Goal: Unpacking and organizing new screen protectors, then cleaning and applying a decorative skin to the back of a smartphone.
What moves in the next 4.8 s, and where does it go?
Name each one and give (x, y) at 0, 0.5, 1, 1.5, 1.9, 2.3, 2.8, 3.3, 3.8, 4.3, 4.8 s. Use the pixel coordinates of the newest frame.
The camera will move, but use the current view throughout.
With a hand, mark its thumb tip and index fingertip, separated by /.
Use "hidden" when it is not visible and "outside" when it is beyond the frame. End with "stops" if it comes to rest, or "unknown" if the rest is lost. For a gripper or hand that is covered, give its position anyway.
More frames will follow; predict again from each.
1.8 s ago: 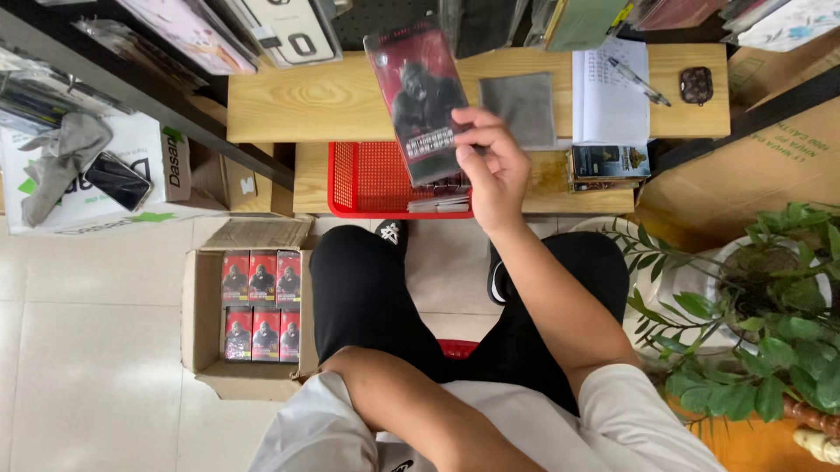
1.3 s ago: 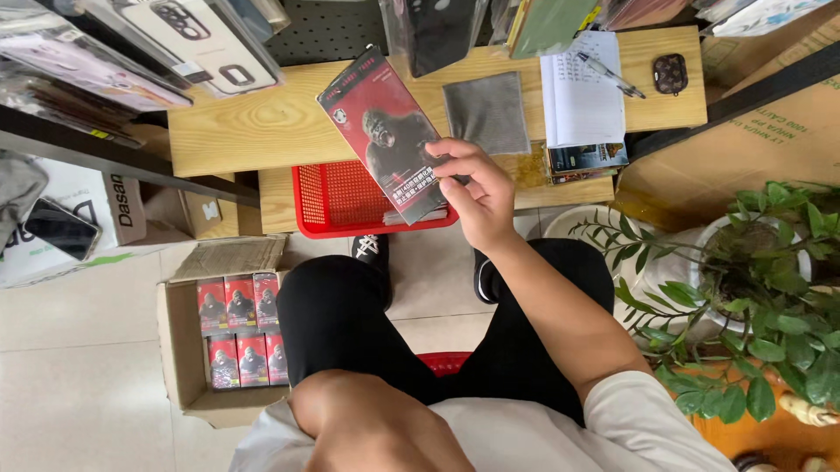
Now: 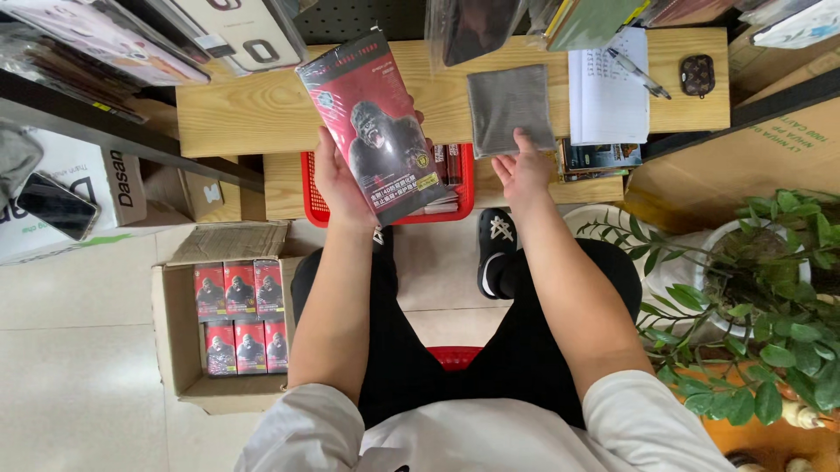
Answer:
red gorilla screen protector box: (374, 127) (431, 150) (418, 137) (446, 155) (466, 188) (414, 139) (437, 159) (459, 172) (394, 132) (444, 184) (449, 171)
folded grey cleaning cloth: (509, 110) (529, 136) (443, 154) (451, 162) (516, 126) (427, 185) (453, 157) (517, 129) (425, 220) (477, 169) (533, 135)
left hand: (321, 131)/(356, 107) (401, 128)/(439, 113) (386, 118)/(432, 116) (415, 140)/(463, 152) (453, 157)/(477, 157) (379, 115)/(428, 113) (409, 141)/(451, 137) (466, 161)/(436, 118) (361, 115)/(388, 102) (434, 149)/(432, 110) (432, 146)/(435, 113)
right hand: (517, 128)/(521, 149) (533, 141)/(540, 131) (437, 211)/(419, 175) (425, 222)/(395, 190) (539, 124)/(525, 108) (412, 243)/(402, 186) (423, 210)/(417, 158) (533, 112)/(516, 101) (447, 274)/(410, 231) (498, 220)/(463, 169) (561, 151)/(556, 136)

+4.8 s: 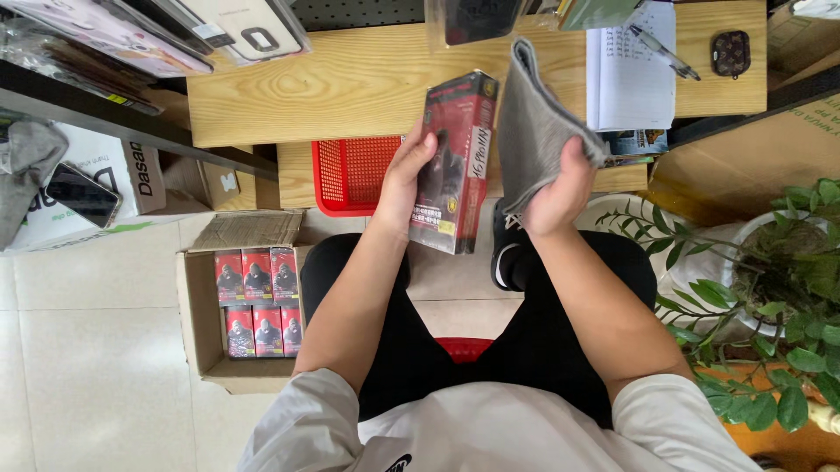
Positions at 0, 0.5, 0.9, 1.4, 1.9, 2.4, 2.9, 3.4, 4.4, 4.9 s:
red gorilla screen protector box: (454, 163) (446, 166) (464, 183) (456, 157) (433, 157) (420, 133) (467, 191) (427, 143) (470, 189) (422, 141)
folded grey cleaning cloth: (541, 125) (472, 163) (512, 124) (525, 160) (472, 165) (430, 183) (504, 114) (519, 120) (501, 109) (528, 127)
left hand: (435, 137)/(440, 102) (427, 131)/(429, 98) (455, 152)/(462, 112) (442, 142)/(426, 99) (423, 125)/(451, 121) (370, 120)/(437, 122) (451, 159)/(493, 159) (385, 112)/(432, 114) (456, 162)/(486, 140) (392, 135)/(407, 121)
right hand: (569, 142)/(565, 126) (486, 210)/(453, 166) (522, 172)/(503, 124) (527, 131)/(516, 115) (479, 190)/(454, 149) (409, 239)/(383, 201) (483, 152)/(478, 106) (526, 173)/(491, 128) (495, 151)/(484, 104) (549, 148)/(542, 134)

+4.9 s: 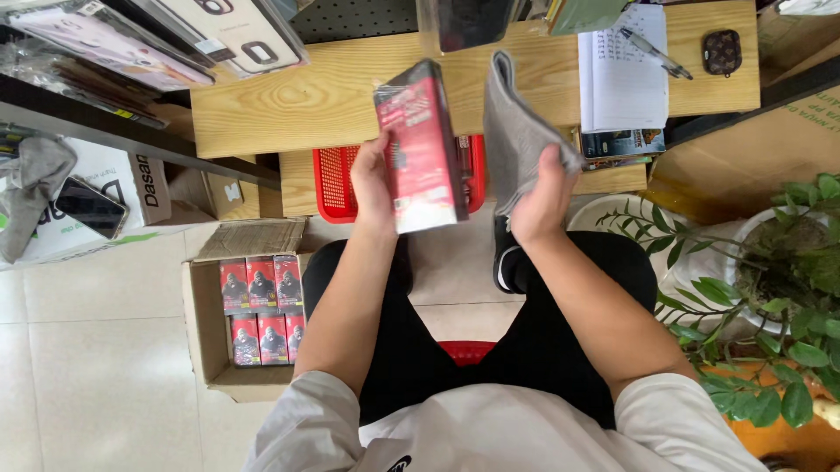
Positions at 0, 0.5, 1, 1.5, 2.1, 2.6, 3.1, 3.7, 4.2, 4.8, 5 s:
red gorilla screen protector box: (420, 147) (414, 148) (464, 193) (381, 131) (427, 158) (452, 167) (439, 145) (450, 151) (449, 157) (454, 172) (460, 159)
folded grey cleaning cloth: (522, 131) (430, 186) (532, 126) (430, 203) (460, 157) (513, 139) (485, 142) (506, 134) (492, 134) (489, 145) (497, 134)
left hand: (390, 142)/(405, 128) (389, 121)/(441, 135) (447, 154)/(471, 155) (348, 101)/(384, 109) (404, 136)/(407, 105) (432, 145)/(433, 107) (453, 161)/(441, 126) (455, 171)/(449, 134) (458, 171)/(457, 134) (457, 185)/(468, 154) (456, 180)/(461, 145)
right hand: (543, 151)/(536, 137) (453, 240)/(421, 203) (538, 140)/(521, 116) (451, 248)/(423, 210) (468, 202)/(450, 160) (519, 158)/(506, 114) (492, 197)/(481, 152) (509, 134)/(502, 99) (468, 175)/(465, 131) (490, 140)/(469, 115) (511, 120)/(494, 116)

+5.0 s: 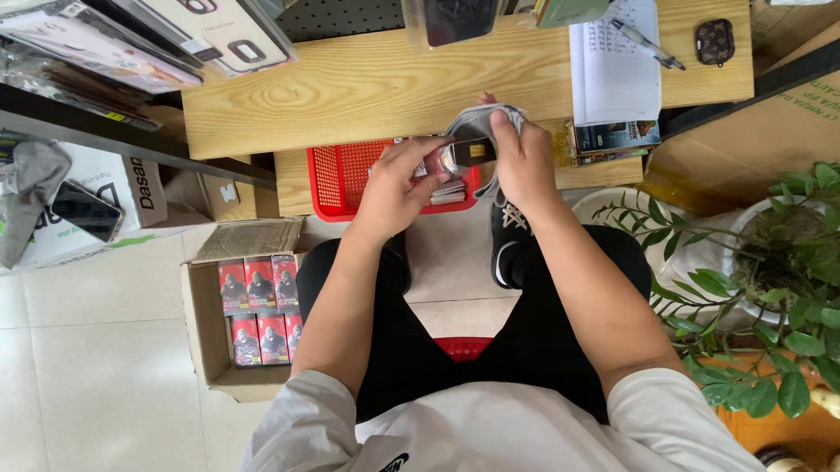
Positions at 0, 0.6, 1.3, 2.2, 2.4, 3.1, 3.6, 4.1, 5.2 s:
red gorilla screen protector box: (449, 157) (420, 155) (384, 107) (346, 106) (366, 116) (398, 137) (355, 120) (401, 117) (468, 171)
folded grey cleaning cloth: (486, 131) (459, 135) (486, 135) (446, 183) (486, 144) (480, 153) (504, 111) (510, 86) (498, 84)
left hand: (445, 178)/(449, 143) (441, 169)/(436, 136) (378, 121)/(368, 105) (367, 120)/(370, 117) (393, 129)/(385, 122) (448, 157)/(412, 124) (402, 131)/(360, 102) (422, 148)/(403, 121) (476, 222)/(476, 141)
right hand: (499, 116)/(483, 113) (458, 177)/(436, 136) (509, 117)/(493, 114) (454, 170)/(449, 159) (519, 127)/(497, 118) (465, 134)/(450, 133) (548, 83)/(523, 85) (518, 102)/(510, 116) (477, 188)/(473, 145)

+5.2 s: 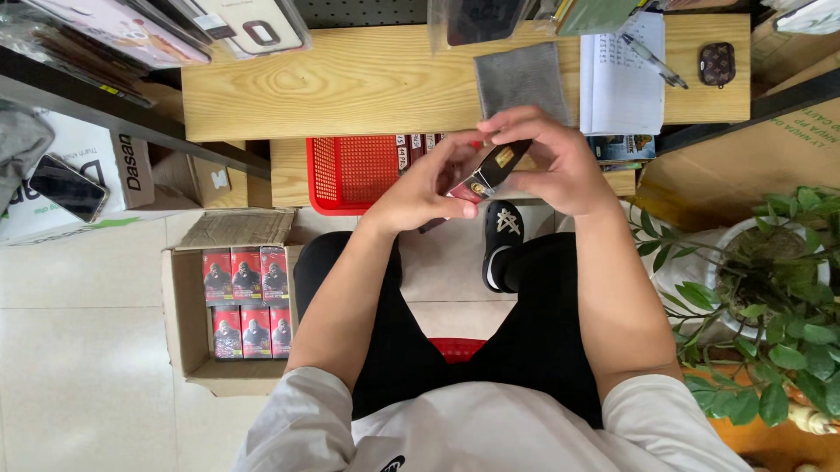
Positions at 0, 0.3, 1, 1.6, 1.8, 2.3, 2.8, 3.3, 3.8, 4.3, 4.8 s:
red gorilla screen protector box: (483, 170) (470, 158) (445, 130) (453, 140) (455, 142) (446, 148) (443, 142) (435, 140) (437, 143) (445, 145) (448, 135)
left hand: (488, 222)/(491, 141) (471, 213)/(462, 133) (462, 161)/(421, 94) (476, 156)/(438, 107) (480, 160)/(433, 106) (462, 146)/(418, 117) (473, 146)/(415, 113) (456, 143)/(412, 124) (468, 151)/(411, 118) (471, 152)/(418, 119) (464, 149)/(456, 100)
right hand: (492, 188)/(492, 144) (484, 162)/(508, 146) (467, 170)/(469, 145) (484, 184)/(473, 151) (478, 185)/(459, 160) (461, 209)/(452, 175) (466, 196)/(468, 156) (460, 202)/(459, 164) (471, 185)/(471, 160) (461, 187)/(463, 169) (486, 160)/(475, 150)

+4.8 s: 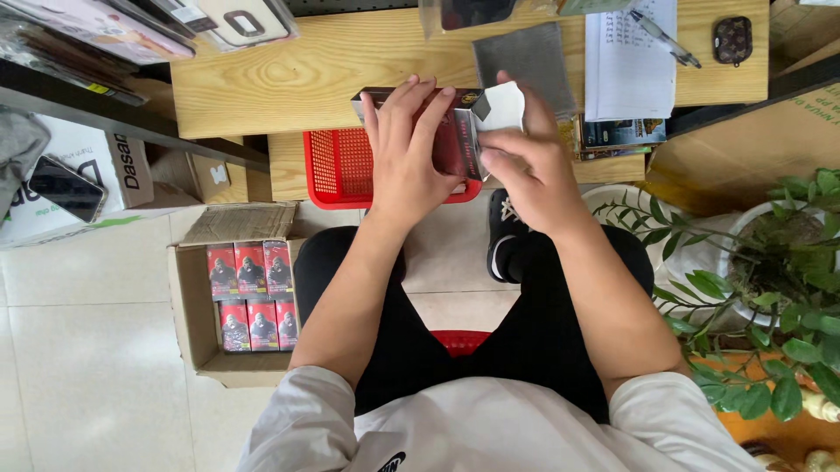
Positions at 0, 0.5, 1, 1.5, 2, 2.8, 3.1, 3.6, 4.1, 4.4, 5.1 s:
red gorilla screen protector box: (441, 128) (443, 133) (443, 128) (431, 117) (312, 73) (268, 96) stops
stack of white-sleeved screen protectors: hidden hidden (487, 135) (597, 125) (516, 146) (479, 105) (454, 78) (429, 99) (402, 99) (346, 94) (329, 84)
left hand: (461, 142)/(449, 91) (446, 155)/(457, 101) (455, 155)/(448, 94) (426, 149)/(407, 75) (352, 77)/(269, 55) (454, 107)/(456, 96) (427, 85)/(431, 74) (413, 110)/(412, 93) (395, 141)/(389, 136) (351, 137)/(344, 138) (328, 133)/(323, 145)
right hand: (483, 153)/(472, 143) (477, 164)/(471, 146) (501, 143)/(501, 143) (662, 80)/(644, 72) (549, 91)/(549, 97) (483, 90)/(484, 79) (468, 87)/(469, 74) (441, 122)/(441, 116) (434, 124)/(434, 119) (434, 132)/(431, 130) (426, 155)/(423, 149)

